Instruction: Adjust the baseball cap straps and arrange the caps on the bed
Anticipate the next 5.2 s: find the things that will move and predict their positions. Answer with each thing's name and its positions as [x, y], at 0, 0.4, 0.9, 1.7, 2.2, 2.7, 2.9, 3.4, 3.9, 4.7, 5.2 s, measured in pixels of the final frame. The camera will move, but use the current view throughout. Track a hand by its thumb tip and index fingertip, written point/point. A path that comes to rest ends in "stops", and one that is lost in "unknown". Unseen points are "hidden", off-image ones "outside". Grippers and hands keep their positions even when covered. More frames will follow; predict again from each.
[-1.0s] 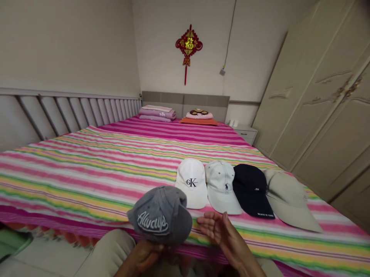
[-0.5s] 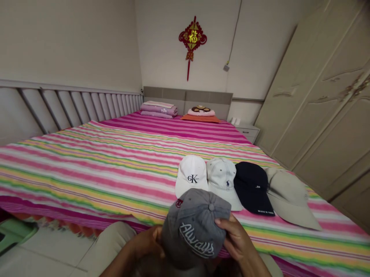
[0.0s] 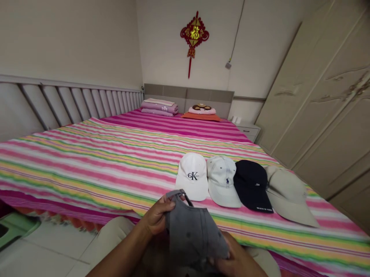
gray "Always" baseball cap: [194, 235] [194, 251] [189, 254] [193, 256] [192, 255] [190, 259] [192, 258] [189, 258] [188, 259] [192, 250] [175, 235]
left hand: [175, 206]/[182, 199] [192, 223]/[194, 219] [198, 224]/[194, 224] [194, 225]/[195, 230] [195, 225]/[195, 232] [195, 229]/[191, 239] [195, 223]/[191, 232] [195, 224]/[191, 233] [194, 226]/[189, 232] [179, 211]/[178, 215] [169, 198]/[170, 199]
right hand: [215, 264]/[203, 232] [203, 224]/[197, 213] [203, 223]/[193, 216] [204, 224]/[201, 230] [202, 224]/[195, 217] [208, 231]/[196, 227] [204, 226]/[197, 220] [203, 230]/[196, 231] [200, 232]/[191, 221] [212, 212]/[214, 220] [188, 220]/[185, 215]

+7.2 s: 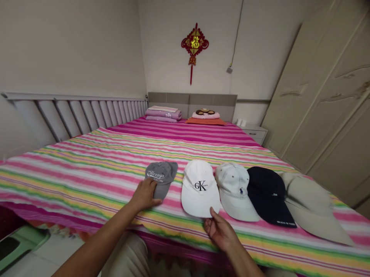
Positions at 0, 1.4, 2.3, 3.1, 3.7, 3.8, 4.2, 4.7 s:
white CK baseball cap: [200, 187] outside outside [192, 258] [202, 242] [204, 236] [202, 237] [165, 163]
left hand: [163, 200]/[161, 185] [211, 235]/[210, 235] [202, 220]/[198, 222] [181, 201]/[181, 197] [174, 197]/[182, 198] [171, 204]/[179, 205] [177, 247]/[182, 229] [150, 176]/[150, 167]
right hand: [208, 207]/[210, 207] [220, 231]/[223, 241] [236, 215]/[241, 226] [220, 213]/[209, 220] [231, 220]/[224, 213] [232, 214]/[226, 208] [227, 211]/[225, 207] [232, 220]/[226, 214]

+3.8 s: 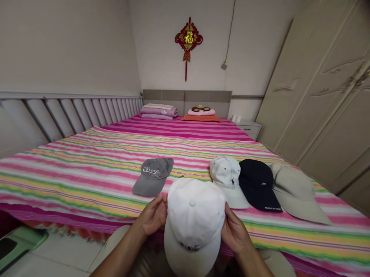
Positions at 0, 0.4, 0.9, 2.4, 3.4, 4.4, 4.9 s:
white CK baseball cap: [194, 220] [193, 222] [159, 158] [150, 175] stops
pale blue Polo baseball cap: [228, 179] [228, 179] [228, 179] [209, 186] [208, 248] stops
left hand: [166, 196]/[173, 196] [172, 234]/[177, 218] [145, 172]/[145, 163] [176, 191]/[184, 195] [191, 226]/[203, 213] [207, 213]/[208, 215] [202, 210]/[205, 216]
right hand: [222, 202]/[217, 197] [219, 200]/[217, 197] [223, 208]/[218, 203] [221, 208]/[220, 202] [215, 206]/[214, 212] stops

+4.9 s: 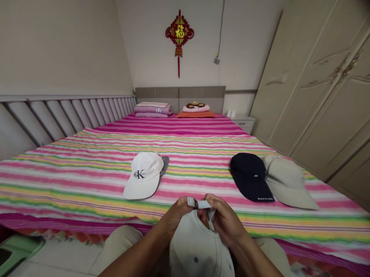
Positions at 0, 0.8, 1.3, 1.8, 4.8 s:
pale blue Polo baseball cap: [199, 245] [196, 242] [196, 232] [204, 219] [140, 175]
left hand: [195, 205]/[198, 211] [182, 197]/[184, 199] [176, 194]/[181, 194] [178, 239]/[183, 235] [160, 203]/[159, 190]
right hand: [207, 199]/[208, 208] [218, 189]/[212, 192] [216, 195]/[210, 190] [220, 173]/[211, 170] [249, 188]/[255, 190]

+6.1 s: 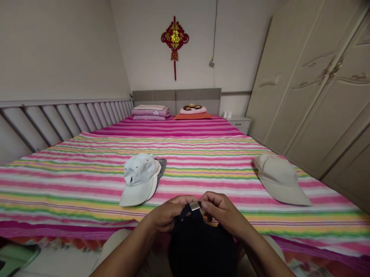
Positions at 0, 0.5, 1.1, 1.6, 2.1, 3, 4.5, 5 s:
navy baseball cap: [202, 246] [200, 249] [192, 241] [191, 236] [192, 235] [196, 211] [136, 175] [135, 174]
left hand: [192, 215]/[198, 210] [198, 211]/[196, 211] [179, 193]/[180, 198] [175, 190]/[175, 192] [172, 192]/[174, 193] [175, 235]/[179, 228] [120, 193]/[123, 188] [117, 192]/[113, 192]
right hand: [202, 201]/[202, 209] [201, 203]/[205, 211] [217, 188]/[214, 195] [211, 203]/[209, 199] [213, 199]/[211, 194] [221, 178]/[218, 176] [229, 200]/[229, 198] [299, 193]/[292, 192]

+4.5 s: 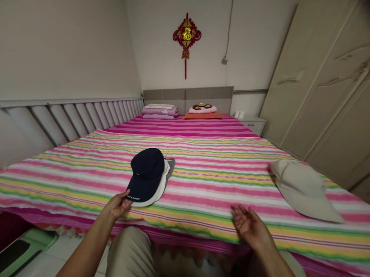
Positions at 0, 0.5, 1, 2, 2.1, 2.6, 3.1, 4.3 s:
beige baseball cap: [302, 189] [304, 187] [296, 196] outside outside [211, 275] outside [202, 260]
left hand: [130, 191]/[133, 186] [127, 190]/[123, 190] [184, 198]/[188, 196] [198, 242]/[210, 223] [192, 238]/[208, 220] [205, 223]/[206, 223] [208, 222]/[207, 222] [188, 203]/[188, 207]
right hand: [243, 208]/[243, 205] [329, 208]/[320, 205] unknown

